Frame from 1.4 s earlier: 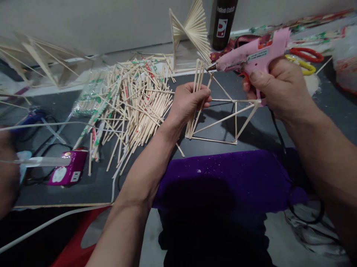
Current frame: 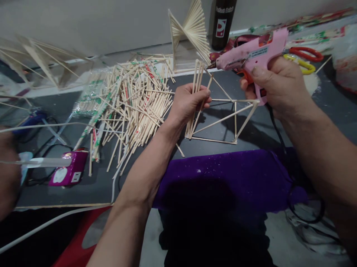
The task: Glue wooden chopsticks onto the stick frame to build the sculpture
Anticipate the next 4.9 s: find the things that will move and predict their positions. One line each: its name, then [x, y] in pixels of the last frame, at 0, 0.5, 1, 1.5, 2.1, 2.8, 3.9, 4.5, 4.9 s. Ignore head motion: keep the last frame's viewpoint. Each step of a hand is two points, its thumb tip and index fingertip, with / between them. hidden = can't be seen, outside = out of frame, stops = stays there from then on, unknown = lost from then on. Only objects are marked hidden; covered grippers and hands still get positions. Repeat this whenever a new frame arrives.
pink hot glue gun: [257, 56] [261, 54] [281, 39] outside outside [310, 87] stops
left hand: [210, 92]/[207, 92] [210, 93]/[207, 92] [209, 94]/[207, 93] [212, 92]/[208, 90] [211, 91]/[209, 89] [209, 85]/[204, 89] [207, 88]/[204, 90] [205, 85]/[202, 89] [205, 85]/[201, 90]
right hand: [246, 70]/[247, 77] [252, 64]/[248, 72] [283, 50]/[267, 60] outside/[332, 56] [335, 88]/[335, 79] unknown

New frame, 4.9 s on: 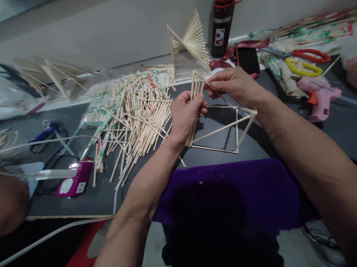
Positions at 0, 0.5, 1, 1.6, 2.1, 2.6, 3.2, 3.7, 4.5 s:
left hand: [205, 94]/[201, 99] [205, 92]/[201, 99] [202, 89]/[200, 97] [204, 86]/[203, 94] [203, 87]/[203, 95] [204, 86]/[202, 95] [204, 91]/[203, 98] stops
right hand: [203, 86]/[206, 87] [200, 78]/[204, 87] [199, 76]/[201, 87] [198, 78]/[207, 87] [199, 77]/[208, 89] [200, 77]/[209, 90] [203, 75]/[207, 90] [199, 76]/[211, 89] [199, 75]/[210, 91]

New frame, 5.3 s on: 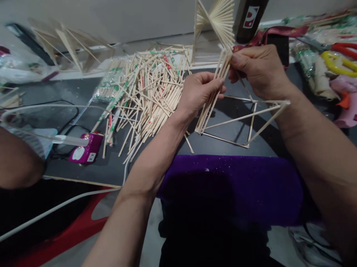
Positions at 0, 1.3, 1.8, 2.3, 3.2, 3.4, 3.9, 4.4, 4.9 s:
wooden stick frame: [237, 111] [235, 110] [239, 110] [243, 110] stops
single wooden chopstick: [216, 96] [219, 96] [223, 98] stops
left hand: [224, 80]/[223, 86] [214, 124]/[210, 124] [218, 131]/[215, 129] [218, 133]/[217, 129] [216, 133]/[213, 131] stops

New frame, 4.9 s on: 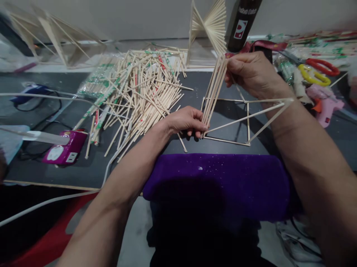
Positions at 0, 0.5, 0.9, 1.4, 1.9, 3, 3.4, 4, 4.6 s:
wooden stick frame: [235, 110] [235, 109] [233, 109] [233, 110] [225, 114] [219, 112] stops
single wooden chopstick: [215, 99] [217, 98] [214, 100] [214, 99] [209, 100] [204, 98] [204, 100] stops
left hand: [208, 130]/[207, 129] [208, 130]/[207, 129] [208, 130]/[206, 130] [206, 129]/[204, 128] [204, 116]/[203, 113] [220, 78]/[213, 81] [220, 86]/[215, 85] [221, 88]/[215, 87] [222, 89]/[216, 86]
right hand: [227, 63]/[227, 79] [228, 59]/[223, 73] [227, 60]/[224, 71] [223, 61]/[225, 75] [221, 62]/[225, 75] [220, 67]/[226, 81] [222, 62]/[221, 75] [222, 68]/[219, 72] [227, 71]/[229, 71]

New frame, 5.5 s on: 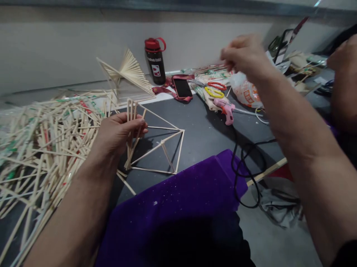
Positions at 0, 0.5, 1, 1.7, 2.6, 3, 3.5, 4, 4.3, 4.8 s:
pink hot glue gun: [227, 111] [227, 111] [227, 111] [229, 109] [180, 103] [171, 107] stops

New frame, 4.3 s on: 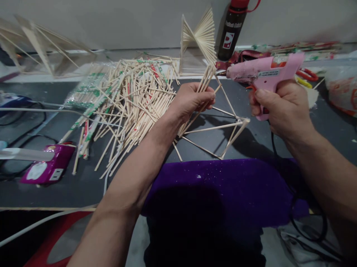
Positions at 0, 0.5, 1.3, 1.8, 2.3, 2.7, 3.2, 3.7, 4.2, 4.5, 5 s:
pink hot glue gun: [267, 77] [267, 77] [269, 76] [270, 76] [274, 73] [279, 71] outside [314, 95] stops
single wooden chopstick: [200, 111] [201, 111] [201, 111] [201, 111] [201, 110] [200, 110] [201, 108] [202, 108] [199, 108] [200, 108] [204, 104]
right hand: [253, 95]/[255, 103] [254, 95]/[252, 102] [255, 96]/[256, 105] [256, 95]/[255, 102] [260, 94]/[259, 94] [263, 92]/[260, 90] outside [306, 87]/[303, 95] [281, 96]/[277, 93] [227, 84]/[226, 85] [222, 76]/[224, 78]

